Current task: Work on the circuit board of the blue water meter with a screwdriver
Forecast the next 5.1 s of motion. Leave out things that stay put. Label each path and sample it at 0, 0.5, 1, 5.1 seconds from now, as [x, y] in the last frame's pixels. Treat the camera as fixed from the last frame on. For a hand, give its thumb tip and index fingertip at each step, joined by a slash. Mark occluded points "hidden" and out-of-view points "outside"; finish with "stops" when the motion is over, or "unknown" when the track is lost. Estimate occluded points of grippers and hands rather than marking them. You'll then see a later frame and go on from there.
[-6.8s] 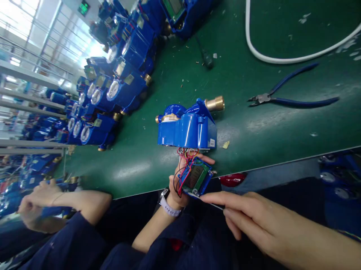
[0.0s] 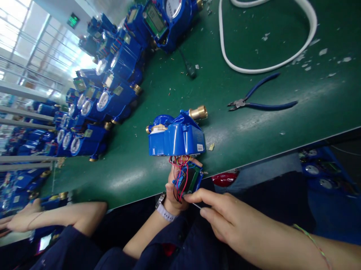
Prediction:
circuit board with LCD in blue frame: hidden hidden [186, 179] [195, 177]
small screwdriver with dark green handle: [202, 209] [216, 209] [230, 208] [223, 213]
right hand: [203, 210]/[181, 202] [197, 210]/[178, 197] [235, 221]/[218, 200] [234, 225]/[203, 204]

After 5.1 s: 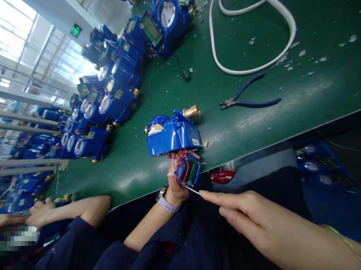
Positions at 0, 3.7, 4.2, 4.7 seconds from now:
right hand: [225, 211]/[197, 195] [208, 202]/[184, 176] [194, 197]/[179, 177] [200, 191]/[181, 173]

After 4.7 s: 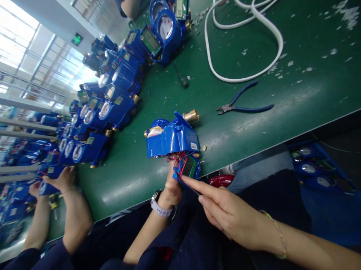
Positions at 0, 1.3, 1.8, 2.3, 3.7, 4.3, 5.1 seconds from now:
circuit board with LCD in blue frame: [188, 168] [186, 176] hidden hidden [185, 175] [182, 174] [187, 170]
left hand: [158, 185]/[180, 153] [188, 215]/[196, 164] unknown
right hand: [199, 196]/[181, 178] [215, 206]/[182, 195] [207, 209]/[179, 187] [201, 205]/[182, 187] [220, 202]/[182, 187] [203, 200]/[178, 184] [212, 195]/[185, 180]

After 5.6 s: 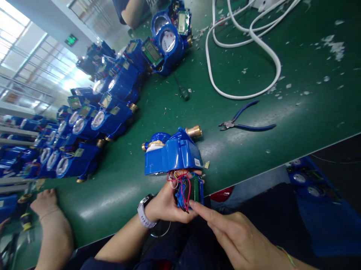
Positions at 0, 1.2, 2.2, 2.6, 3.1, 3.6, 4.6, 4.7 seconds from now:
circuit board with LCD in blue frame: [191, 191] [191, 194] [190, 192] [190, 192] [192, 200] [186, 203] [181, 207] [181, 214]
small screwdriver with dark green handle: hidden [212, 223] hidden hidden [214, 211] [201, 219] [206, 230] [220, 213]
left hand: [195, 212]/[196, 175] [199, 228]/[198, 176] [201, 225]/[191, 171] [205, 224]/[191, 173] [201, 236]/[195, 178] [193, 251]/[201, 183] [184, 238]/[192, 185] [176, 240]/[192, 189]
right hand: [217, 224]/[189, 202] [213, 225]/[188, 205] [211, 227]/[188, 205] [209, 225]/[191, 200] [208, 213]/[192, 191] [192, 217]/[174, 210] [198, 225]/[196, 232] [205, 212]/[204, 209]

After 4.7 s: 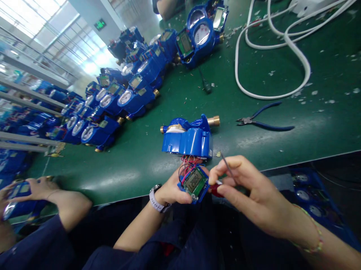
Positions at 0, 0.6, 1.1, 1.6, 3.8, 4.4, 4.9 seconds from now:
circuit board with LCD in blue frame: [195, 184] [188, 184] [182, 183] [180, 185] hidden [204, 178] [203, 173]
small screwdriver with dark green handle: [235, 182] [231, 195] [209, 203] [194, 200] [209, 200] [211, 206] [210, 203]
left hand: [191, 200]/[205, 168] [171, 179]/[205, 168] [184, 204]/[198, 178] [167, 194]/[193, 171] unknown
right hand: [220, 181]/[220, 178] [226, 196]/[215, 186] [223, 215]/[200, 195] [204, 209]/[182, 192] [220, 207]/[195, 190] [227, 215]/[199, 193] [215, 205]/[196, 186]

